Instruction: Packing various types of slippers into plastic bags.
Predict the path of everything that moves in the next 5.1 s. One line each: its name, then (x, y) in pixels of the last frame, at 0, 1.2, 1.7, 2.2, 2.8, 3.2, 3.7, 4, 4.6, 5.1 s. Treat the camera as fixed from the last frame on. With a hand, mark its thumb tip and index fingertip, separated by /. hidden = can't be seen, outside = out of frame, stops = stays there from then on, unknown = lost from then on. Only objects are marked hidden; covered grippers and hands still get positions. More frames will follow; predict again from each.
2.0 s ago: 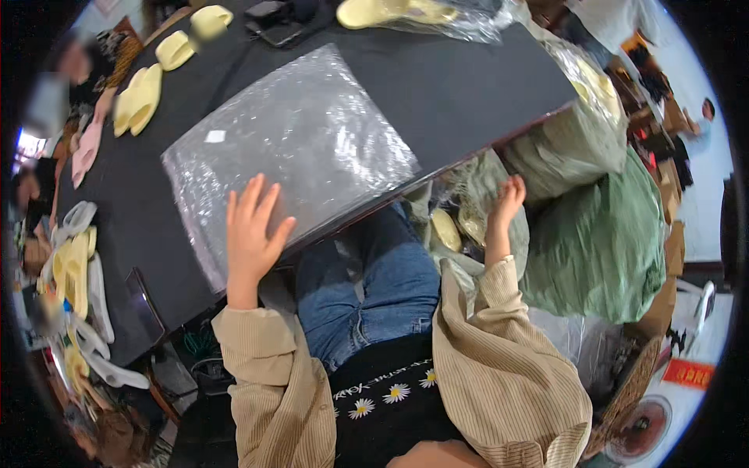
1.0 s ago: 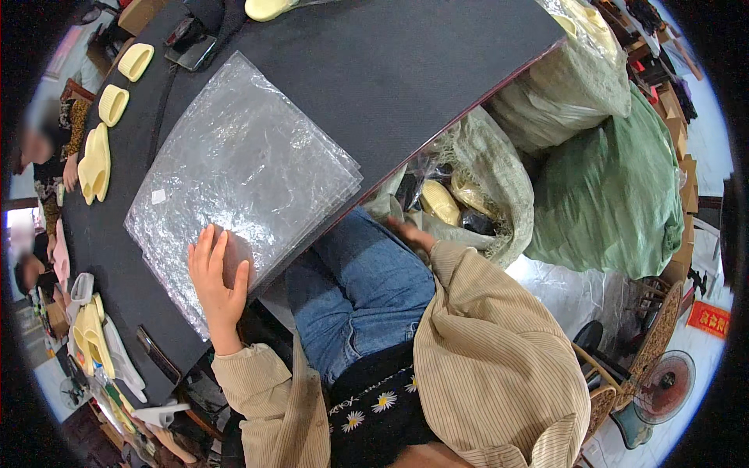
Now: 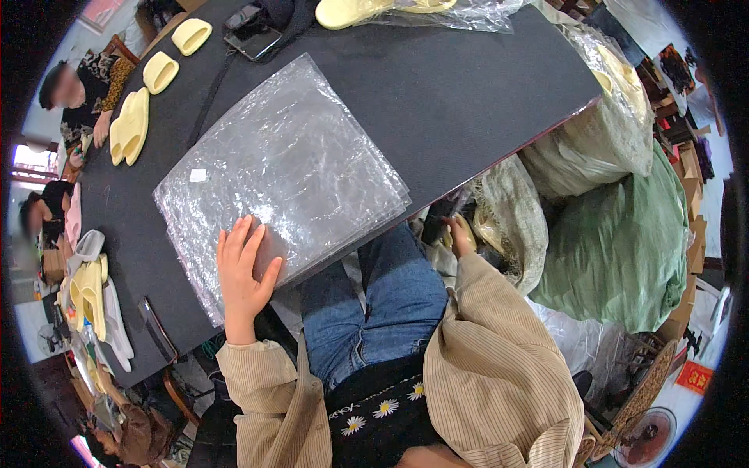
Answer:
pair of black slippers: (439, 219) (259, 111) (260, 181) (260, 181) (260, 181) (260, 181) (268, 178) (239, 208) (73, 337) (86, 374)
clear plastic bag: (441, 216) (203, 144) (240, 203) (240, 203) (252, 199) (254, 189) (258, 185) (249, 193) (253, 187) (263, 178)
left hand: (276, 258)/(261, 226) (286, 252)/(266, 224) (259, 269)/(240, 241) (216, 281)/(204, 267) (202, 233)/(206, 198) (191, 212)/(179, 164) (270, 173)/(253, 163) (228, 215)/(215, 210) (69, 343)/(60, 337) (113, 293)/(99, 283)
right hand: (441, 218)/(441, 218) (338, 210)/(316, 192) (364, 198)/(355, 149) (358, 200)/(352, 154) (359, 201)/(362, 147) (356, 202)/(359, 148) (355, 202)/(351, 154) (350, 202)/(345, 158) (359, 194)/(349, 155) (374, 185)/(366, 149)

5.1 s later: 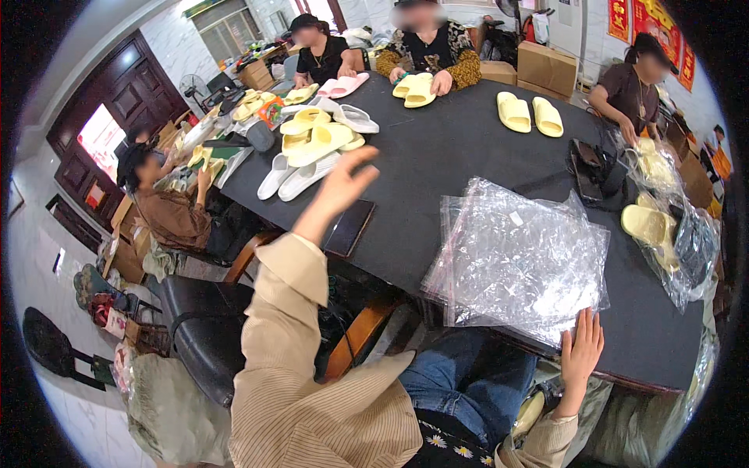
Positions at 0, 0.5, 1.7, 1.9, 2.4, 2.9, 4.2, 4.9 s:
left hand: (374, 174)/(373, 155) (505, 337)/(531, 301) (465, 327)/(490, 299) (465, 327)/(495, 303) (463, 327)/(493, 303) (465, 330)/(496, 304) (511, 219)/(505, 194) (512, 220)/(508, 197)
right hand: (570, 332)/(585, 310) (578, 326)/(593, 304) (608, 280)/(609, 273) (605, 227)/(604, 228) (601, 226)/(603, 232) (560, 293)/(578, 267) (582, 417)/(584, 414) (504, 411)/(514, 408)

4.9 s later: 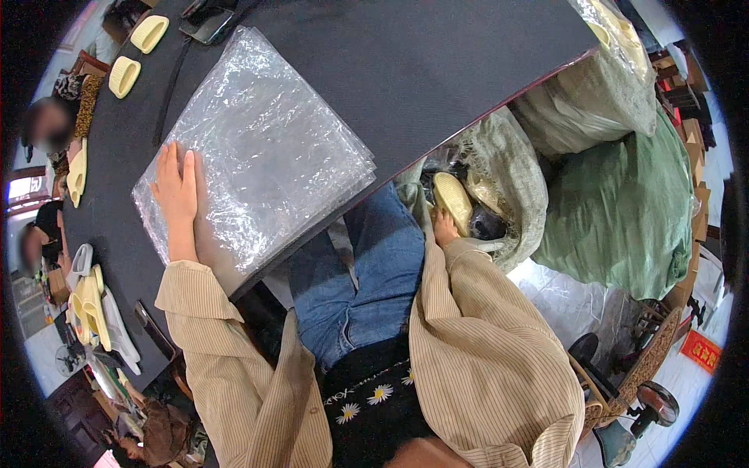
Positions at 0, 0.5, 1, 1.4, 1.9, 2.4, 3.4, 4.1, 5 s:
pair of yellow slippers: (452, 204) (452, 204) (456, 198) (501, 205) (273, 39) (226, 174) (226, 174) (226, 174) (239, 173)
clear plastic bag: hidden hidden (446, 196) (473, 202) (327, 154) (208, 178) (234, 177) (230, 175) (236, 162)
left hand: (187, 157)/(170, 144) (188, 159)/(170, 147) (197, 158)/(176, 146) (187, 160)/(169, 149) (183, 153)/(177, 140) (129, 190)/(139, 166) (145, 213)/(141, 202) (134, 197)/(145, 208) (228, 176)/(229, 147)
right hand: (432, 219)/(437, 205) (407, 208)/(404, 198) (437, 225)/(433, 214) (509, 235)/(506, 214) unknown

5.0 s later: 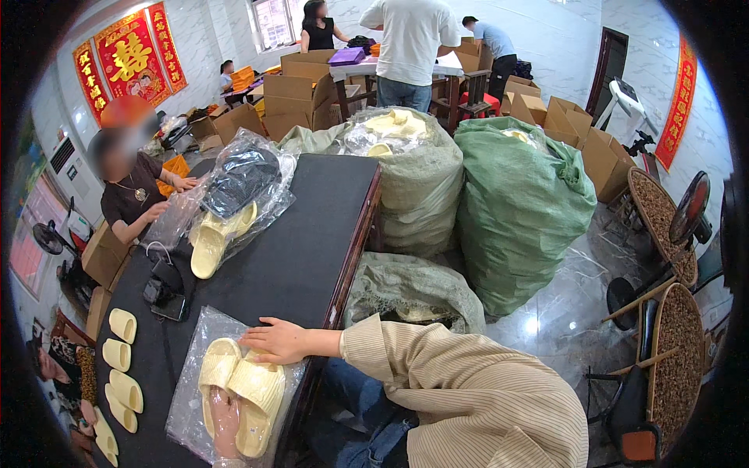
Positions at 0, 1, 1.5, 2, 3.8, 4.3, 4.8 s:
clear plastic bag: hidden hidden hidden hidden (424, 335) (421, 325) (453, 278)
pair of black slippers: hidden hidden hidden hidden (422, 331) (420, 324) (420, 274)

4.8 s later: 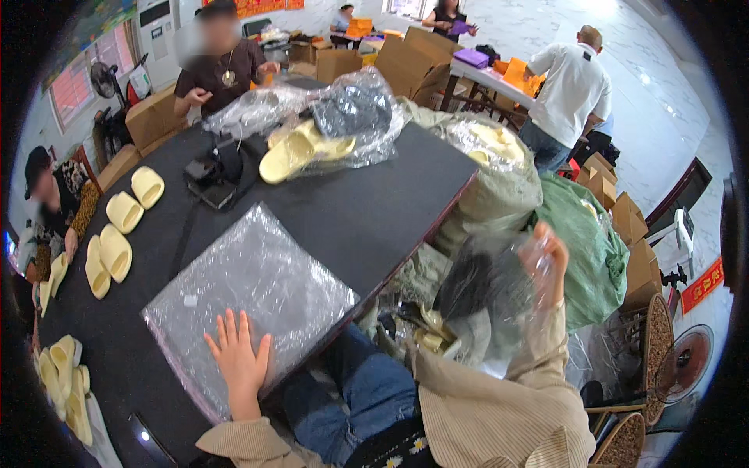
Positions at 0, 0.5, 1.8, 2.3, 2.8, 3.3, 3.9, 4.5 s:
clear plastic bag: (497, 298) (506, 214) (253, 331) (257, 326) (239, 310) (245, 311) stops
pair of black slippers: (470, 281) (404, 325) (404, 325) (404, 325) (404, 325) (404, 325) (404, 325) (415, 322)
left hand: (266, 338)/(239, 314) (266, 335)/(239, 312) (174, 343)/(168, 332) (165, 291)/(169, 289) (145, 312)/(151, 308) (175, 323)/(153, 295) (240, 378)/(211, 348) (237, 382)/(208, 352)
right hand: (545, 243)/(541, 233) (559, 65)/(543, 56) (275, 349)/(248, 317) unknown

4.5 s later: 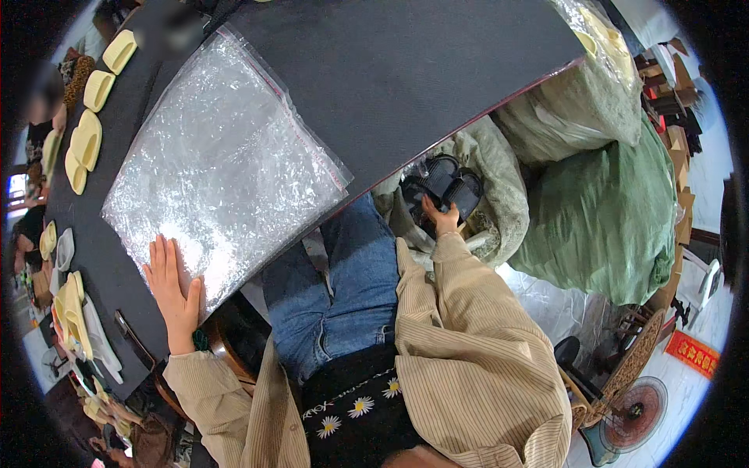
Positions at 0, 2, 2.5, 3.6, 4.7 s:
pair of black slippers: (442, 193) (72, 264) stops
left hand: (198, 275)/(169, 239) (218, 259)/(185, 222) (211, 274)/(178, 238) (239, 246)/(206, 207) (262, 229)/(230, 188)
right hand: (453, 201)/(437, 204) (159, 286)/(125, 261) (276, 155)/(275, 106) (358, 234)/(356, 224) (462, 232)/(462, 225)

